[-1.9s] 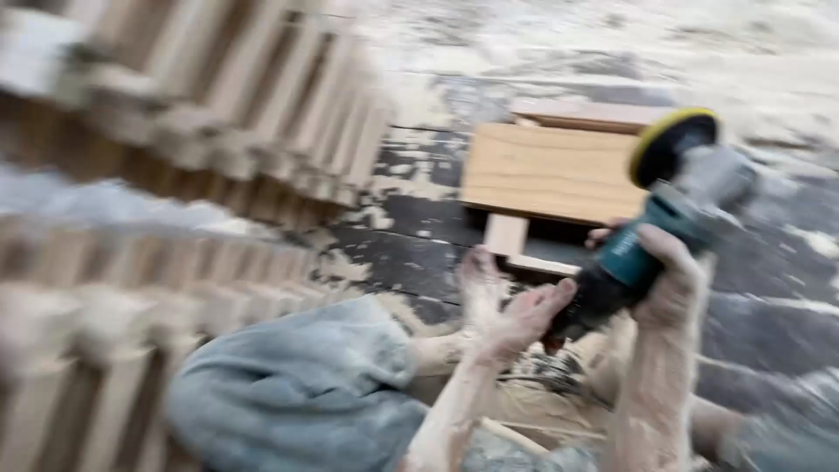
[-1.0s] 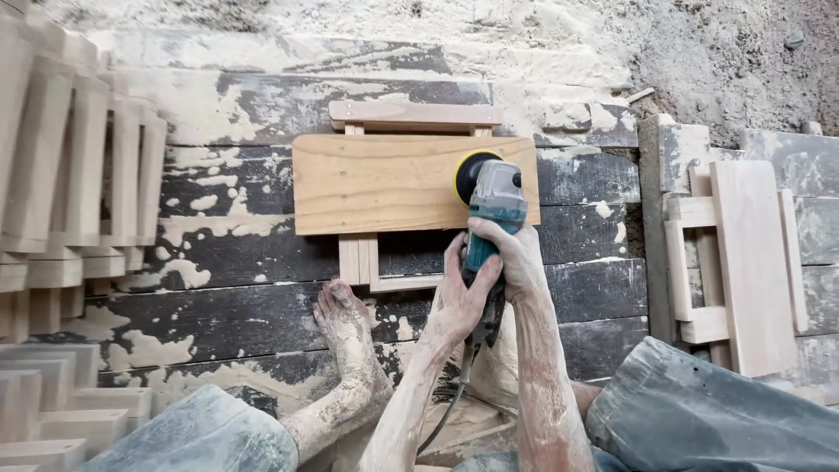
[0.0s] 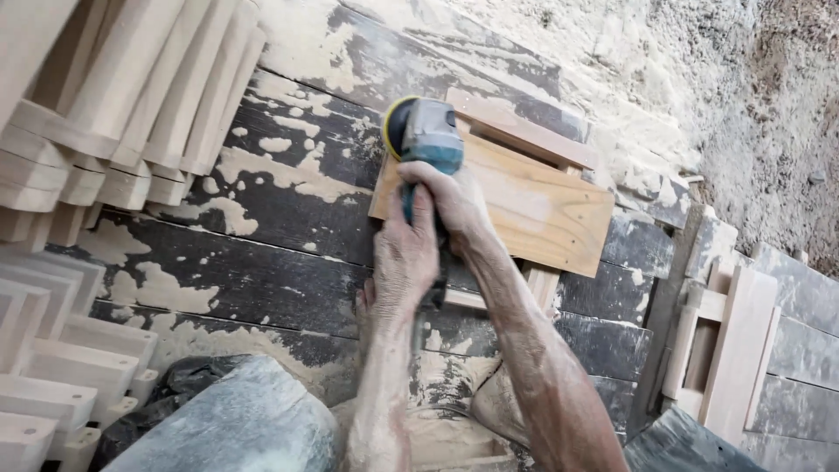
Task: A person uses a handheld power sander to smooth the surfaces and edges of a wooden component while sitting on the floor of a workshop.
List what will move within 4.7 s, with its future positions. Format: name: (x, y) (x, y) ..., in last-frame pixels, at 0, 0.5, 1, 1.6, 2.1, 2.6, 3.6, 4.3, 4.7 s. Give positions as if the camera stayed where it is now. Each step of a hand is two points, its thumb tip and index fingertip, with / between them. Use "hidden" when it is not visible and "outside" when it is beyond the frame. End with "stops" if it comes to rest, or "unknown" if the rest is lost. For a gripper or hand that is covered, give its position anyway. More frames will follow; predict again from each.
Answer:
teal power sander with yellow disc: (427, 170) (470, 184) (622, 235) (480, 176) (588, 210) (525, 212) (562, 252) (600, 280) (566, 272)
left hand: (420, 186)/(409, 189) (464, 200)/(442, 203) (626, 242)/(592, 238) (469, 200)/(451, 209) (587, 228)/(555, 228) (497, 217)/(475, 217) (557, 271)/(530, 262) (598, 297)/(569, 284) (564, 292)/(540, 282)
right hand: (399, 162)/(412, 166) (439, 184)/(450, 187) (597, 229)/(603, 230) (451, 180)/(458, 180) (562, 213)/(572, 204) (496, 196)/(506, 198) (545, 250)/(549, 252) (577, 276)/(580, 277) (546, 269)/(551, 272)

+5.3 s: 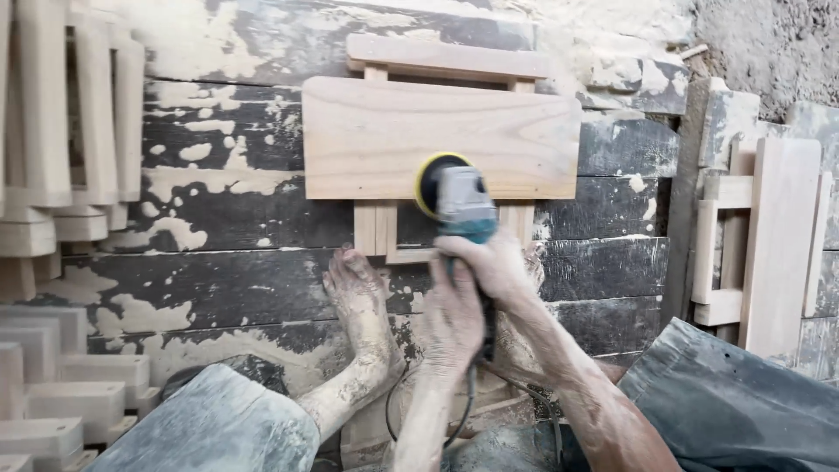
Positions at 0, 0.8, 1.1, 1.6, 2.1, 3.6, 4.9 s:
teal power sander with yellow disc: (467, 236) (438, 153) (303, 151) (618, 148) (730, 172) (629, 228) (341, 239)
folded wooden stool: (440, 144) (440, 144) (440, 144) (440, 144) (452, 146) (430, 159) (436, 143)
left hand: (459, 262)/(444, 255) (421, 172)/(418, 184) (279, 161)/(276, 153) (584, 139)/(537, 112) (473, 84)/(459, 45) (439, 221)/(447, 236) (336, 268)/(329, 255)
right hand: (438, 244)/(452, 232) (404, 159)/(421, 166) (250, 141)/(294, 135) (584, 140)/(594, 149) (748, 143)/(719, 146) (639, 217)/(604, 201) (312, 246)/(328, 237)

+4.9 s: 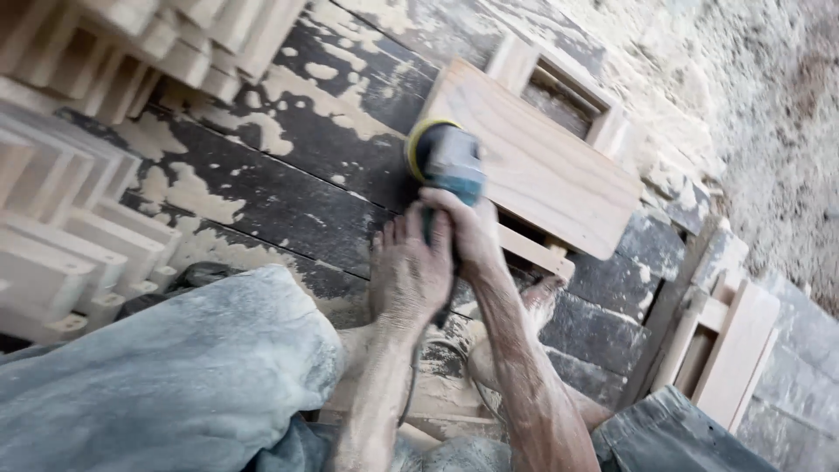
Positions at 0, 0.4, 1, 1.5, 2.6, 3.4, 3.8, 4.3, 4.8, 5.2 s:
teal power sander with yellow disc: (450, 197) (443, 188) (581, 258) (640, 274) (494, 196) (593, 209) (474, 136) (646, 231) (503, 122) (481, 102)
left hand: (443, 218)/(425, 208) (440, 209)/(420, 201) (579, 272)/(548, 262) (635, 280)/(600, 272) (483, 209)/(464, 208) (593, 219)/(558, 224) (466, 142)/(447, 158) (647, 243)/(611, 244) (500, 130)/(471, 152) (470, 111)/(459, 145)
right hand: (422, 191)/(432, 191) (420, 185)/(429, 190) (558, 251)/(564, 253) (628, 264)/(630, 273) (466, 188)/(477, 192) (574, 194)/(593, 197) (438, 130)/(447, 129) (624, 229)/(626, 228) (478, 117)/(486, 125) (450, 94)/(461, 110)

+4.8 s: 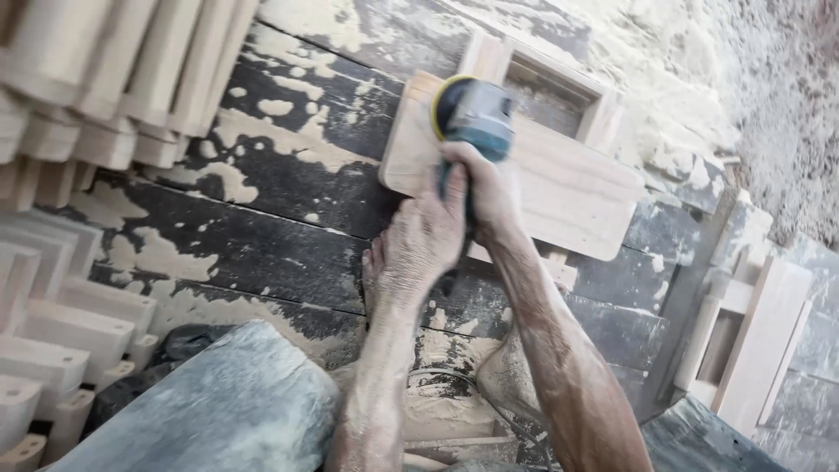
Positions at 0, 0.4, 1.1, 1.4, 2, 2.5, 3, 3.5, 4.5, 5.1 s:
teal power sander with yellow disc: (472, 148) (443, 133) (512, 160) (587, 186) (629, 194) (487, 156) (668, 220) (665, 224) (635, 262) (673, 297)
left hand: (464, 167)/(443, 181) (427, 151)/(428, 176) (506, 164)/(479, 173) (597, 192)/(564, 196) (626, 198)/(584, 210) (478, 155)/(454, 162) (665, 229)/(629, 219) (696, 227)/(657, 237) (684, 282)/(626, 262) (672, 294)/(658, 259)
right hand: (444, 145)/(455, 149) (407, 128)/(424, 140) (486, 150)/(494, 156) (561, 183)/(565, 187) (610, 179)/(612, 180) (462, 144)/(469, 150) (656, 208)/(656, 211) (660, 204)/(680, 188) (621, 240)/(600, 247) (637, 275)/(629, 289)

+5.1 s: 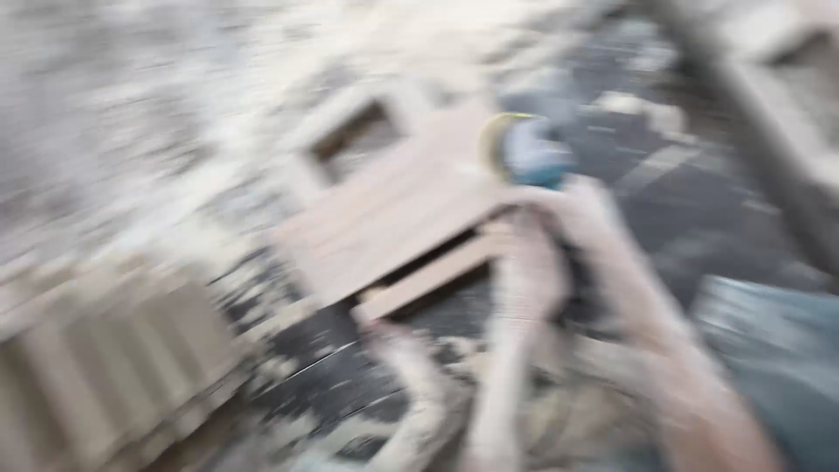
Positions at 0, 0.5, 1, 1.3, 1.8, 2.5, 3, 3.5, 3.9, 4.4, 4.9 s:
teal power sander with yellow disc: (544, 184) (316, 345) (535, 210) (442, 242) (355, 288) (412, 190) (283, 263) (557, 109) (574, 112) (719, 220) (657, 264)
folded wooden stool: (400, 203) (400, 203) (400, 203) (400, 203) (400, 203) (400, 203) (400, 203) (400, 203) (399, 199) (297, 168) (399, 211)
left hand: (492, 214)/(469, 188) (335, 376)/(323, 355) (534, 228)/(525, 224) (430, 264)/(466, 291) (383, 316)/(367, 312) (408, 217)/(424, 214) (264, 281)/(272, 264) (474, 114)/(443, 106) (333, 106)/(333, 94) (271, 178)/(286, 167) (471, 315)/(459, 287)
right hand: (511, 187)/(528, 197) (284, 377)/(304, 362) (508, 222)/(521, 215) (418, 259)/(434, 244) (325, 315)/(340, 282) (387, 201)/(407, 193) (245, 282)/(288, 261) (528, 85)/(549, 81) (569, 68)/(562, 80) (759, 194)/(703, 142) (669, 251)/(642, 191)

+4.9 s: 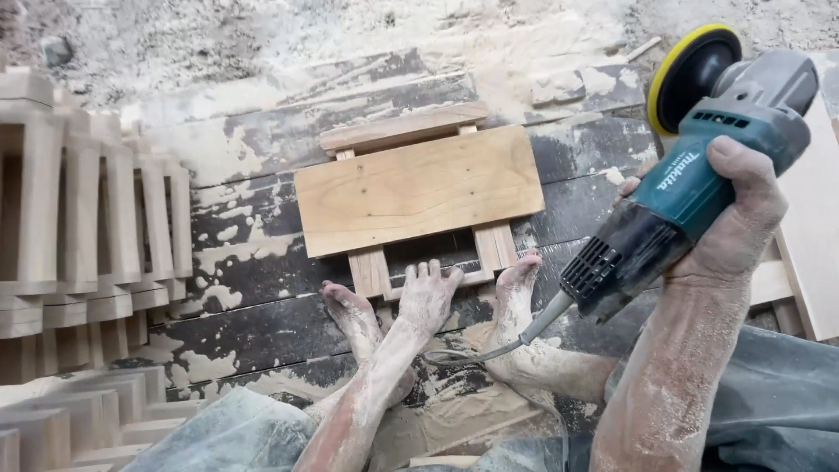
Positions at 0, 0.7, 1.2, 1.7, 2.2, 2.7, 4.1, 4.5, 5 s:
teal power sander with yellow disc: (688, 184) (512, 155) (459, 115) (330, 141) (491, 108) (349, 137) (338, 137) (422, 117) (511, 134)
left hand: (451, 304)/(452, 272) (493, 165)/(483, 162) (448, 108)/(447, 120) (319, 141)/(326, 151) (481, 104)/(476, 116) (336, 137)/(346, 151) (328, 136)/(336, 150) (415, 117)/(416, 129) (496, 135)/(496, 145)
right hand: (712, 152)/(686, 144) (497, 139)/(505, 141) (441, 102)/(452, 104) (305, 138)/(319, 145) (476, 103)/(487, 105) (328, 140)/(342, 138) (310, 139)/(328, 142) (406, 112)/(419, 112) (502, 131)/(509, 131)

